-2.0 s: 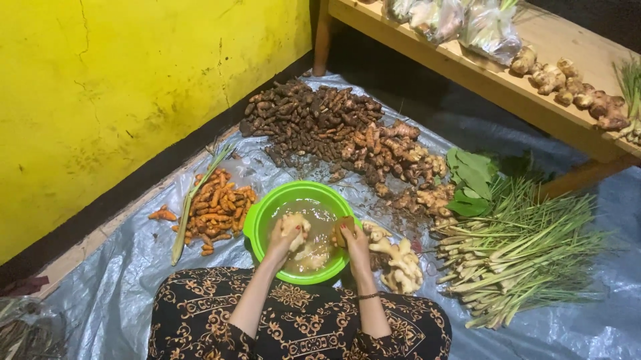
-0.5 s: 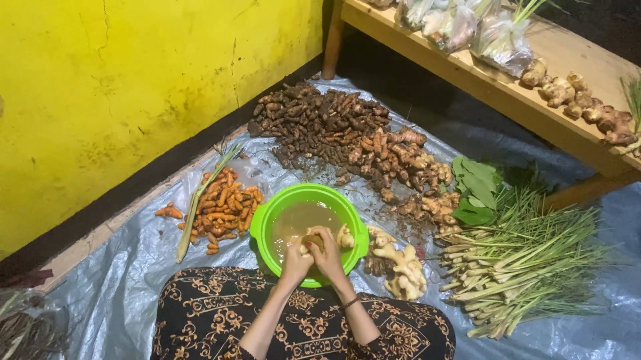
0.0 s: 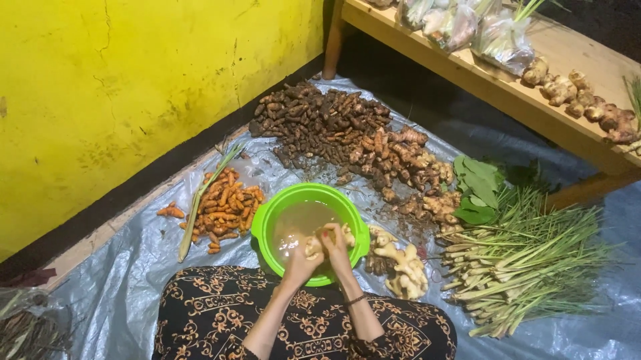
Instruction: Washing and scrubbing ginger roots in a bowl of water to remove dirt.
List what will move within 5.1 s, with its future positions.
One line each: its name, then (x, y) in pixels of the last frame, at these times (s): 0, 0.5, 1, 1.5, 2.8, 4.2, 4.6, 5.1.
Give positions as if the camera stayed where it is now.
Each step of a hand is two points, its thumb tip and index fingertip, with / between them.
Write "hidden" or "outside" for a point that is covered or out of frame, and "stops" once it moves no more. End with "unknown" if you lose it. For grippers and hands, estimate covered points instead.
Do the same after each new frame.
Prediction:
large knobby pale ginger root: (312, 247) (310, 247) (312, 250) (313, 239) (314, 249) (303, 237) (311, 241) (314, 240)
left hand: (325, 257)/(320, 250) (324, 257)/(319, 241) (323, 259)/(318, 247) (320, 245)/(312, 231) (312, 239)/(320, 239) (299, 232)/(306, 239) (308, 235)/(314, 247) (325, 250)/(320, 249)
right hand: (318, 232)/(317, 228) (314, 242)/(314, 234) (316, 237)/(315, 232) (335, 225)/(336, 220) (321, 236)/(316, 231) (309, 237)/(307, 233) (323, 230)/(323, 224) (322, 230)/(322, 224)

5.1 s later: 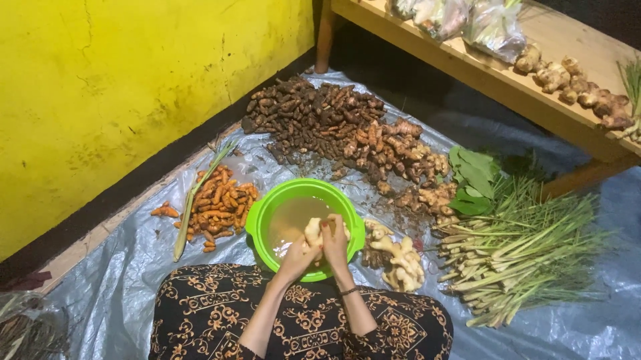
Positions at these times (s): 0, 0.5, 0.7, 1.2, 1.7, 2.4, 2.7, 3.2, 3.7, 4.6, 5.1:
large knobby pale ginger root: (314, 235) (318, 240) (313, 242) (306, 232) (307, 233) (316, 243) (327, 234) (305, 234) (306, 239) stops
brown scrubbing pad: (327, 225) (331, 225) (321, 232) (313, 241) (315, 235) (330, 224) (341, 225) (317, 234) (322, 232) (325, 228) (327, 230)
left hand: (325, 245)/(320, 244) (332, 255)/(328, 246) (325, 256)/(321, 247) (290, 226)/(309, 242) (297, 228)/(310, 254) (308, 237)/(320, 246) (314, 242)/(317, 227) (317, 247)/(305, 228) (322, 249)/(308, 234) (310, 239)/(308, 245) (311, 241)/(307, 241)
right hand: (321, 225)/(321, 219) (323, 223)/(323, 215) (316, 232)/(314, 226) (303, 244)/(302, 236) (309, 239)/(307, 231) (323, 223)/(324, 215) (342, 216)/(344, 211) (309, 235)/(310, 228) (314, 231)/(314, 225) (313, 225)/(316, 222) (318, 221)/(320, 220)

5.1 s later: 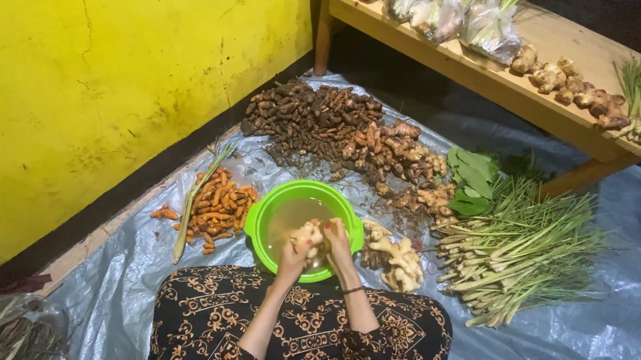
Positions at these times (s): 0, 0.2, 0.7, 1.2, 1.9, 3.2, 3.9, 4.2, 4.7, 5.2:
brown scrubbing pad: (327, 230) (321, 235) (329, 229) (321, 233) (307, 241) (331, 230) (315, 232) (317, 236) (323, 233) (323, 233)
left hand: (310, 241)/(307, 242) (300, 236)/(302, 240) (307, 240)/(308, 246) (300, 233)/(304, 239) (312, 256)/(309, 232) (322, 255)/(311, 234) (315, 250)/(310, 229) (318, 252)/(313, 229) (315, 245)/(319, 245) (319, 256)/(317, 246)
right hand: (318, 221)/(320, 220) (309, 230)/(316, 228) (330, 220)/(331, 226) (311, 229)/(315, 227) (299, 244)/(299, 234) (324, 221)/(326, 225) (309, 233)/(311, 222) (304, 236)/(308, 234) (319, 227)/(318, 228) (312, 231)/(313, 228)

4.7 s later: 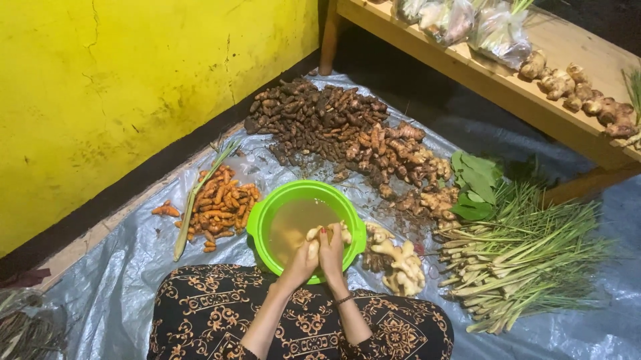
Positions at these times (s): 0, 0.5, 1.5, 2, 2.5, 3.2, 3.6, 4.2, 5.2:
large knobby pale ginger root: (314, 243) (314, 244) (318, 243) (313, 242) (300, 234) (290, 206) (304, 208) (304, 209) (314, 234)
brown scrubbing pad: (325, 235) (325, 235) (337, 229) (325, 238) (341, 239) (328, 220) (334, 215) (335, 218) (317, 220)
left hand: (317, 248)/(321, 247) (321, 258)/(318, 248) (326, 258)/(325, 249) (320, 253)/(321, 247) (294, 222)/(306, 221) (282, 201)/(289, 201) (290, 195)/(304, 197) (304, 214)/(302, 209) (329, 252)/(319, 236)
right hand: (322, 229)/(321, 230) (315, 233)/(315, 230) (332, 225)/(335, 220) (316, 234)/(317, 232) (339, 231)/(342, 221) (327, 202)/(324, 223) (337, 203)/(332, 222) (332, 220)/(338, 208) (310, 218)/(309, 208)

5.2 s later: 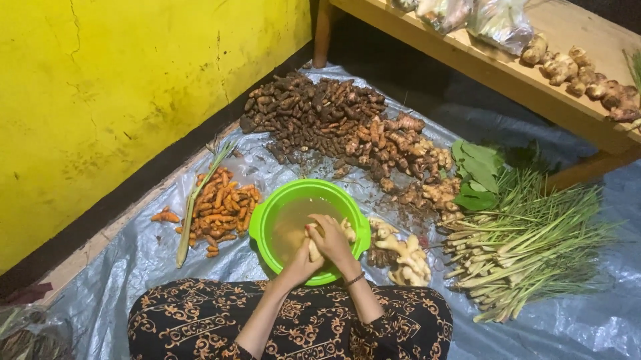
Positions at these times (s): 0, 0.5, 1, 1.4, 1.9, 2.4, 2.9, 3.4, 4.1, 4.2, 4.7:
large knobby pale ginger root: (314, 244) (322, 246) (319, 248) (324, 247) (388, 251) (377, 265) (375, 275) stops
brown scrubbing pad: (316, 230) (331, 225) (328, 225) (339, 228) (406, 239) (376, 248) (385, 233) (380, 232) (381, 232) (381, 233) (375, 232)
branched pale ginger root: (294, 238) (294, 238) (294, 238) (294, 238) (294, 238) (316, 250) (305, 241) (311, 250) (311, 249) (313, 249) (307, 231)
left hand: (329, 262)/(318, 246) (328, 266)/(325, 243) (321, 264)/(319, 245) (328, 262)/(323, 240) (298, 230)/(293, 222) (312, 249)/(306, 238) (283, 223)/(295, 226) (298, 230)/(293, 223) (323, 260)/(318, 249) (325, 252)/(317, 246) (310, 231)/(304, 225)
right hand: (309, 229)/(307, 217) (332, 215)/(325, 229) (323, 221)/(318, 229) (326, 241)/(324, 216) (386, 243)/(392, 231) (370, 263)/(369, 249) (374, 238)/(380, 230) (369, 231)/(375, 223) (368, 235)/(375, 226) (369, 234)/(374, 226) (363, 232)/(368, 225)

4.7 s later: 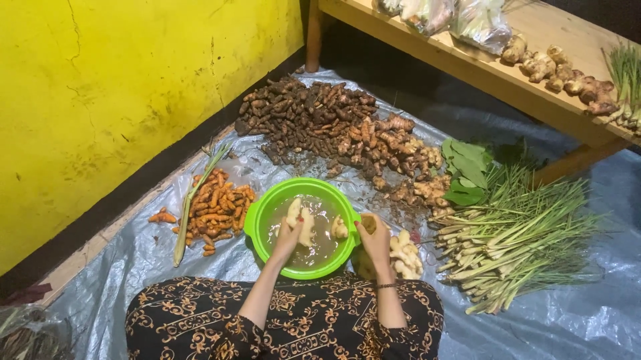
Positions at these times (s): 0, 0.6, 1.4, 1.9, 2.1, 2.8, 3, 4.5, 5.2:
brown scrubbing pad: (368, 223) (338, 226) (321, 238) (331, 232) (330, 233) (326, 234) (323, 236) (325, 237) (329, 233)
branched pale ginger root: (301, 221) (302, 228) (295, 226) (301, 221) (301, 222) (299, 224) (294, 225) stops
left hand: (304, 223)/(299, 217) (309, 229)/(306, 227) (287, 216)/(299, 221) (305, 229)/(302, 217) (305, 232)/(299, 218) (307, 233)/(302, 223) (304, 230)/(300, 227) (303, 232)/(296, 220) (297, 225)/(294, 213)
right hand: (355, 223)/(360, 216) (328, 226)/(332, 220) (305, 245)/(309, 237) (313, 238)/(322, 224) (313, 238)/(322, 224) (315, 242)/(318, 224) (314, 244)/(314, 227) (316, 244)/(315, 229) (315, 241)/(319, 225)

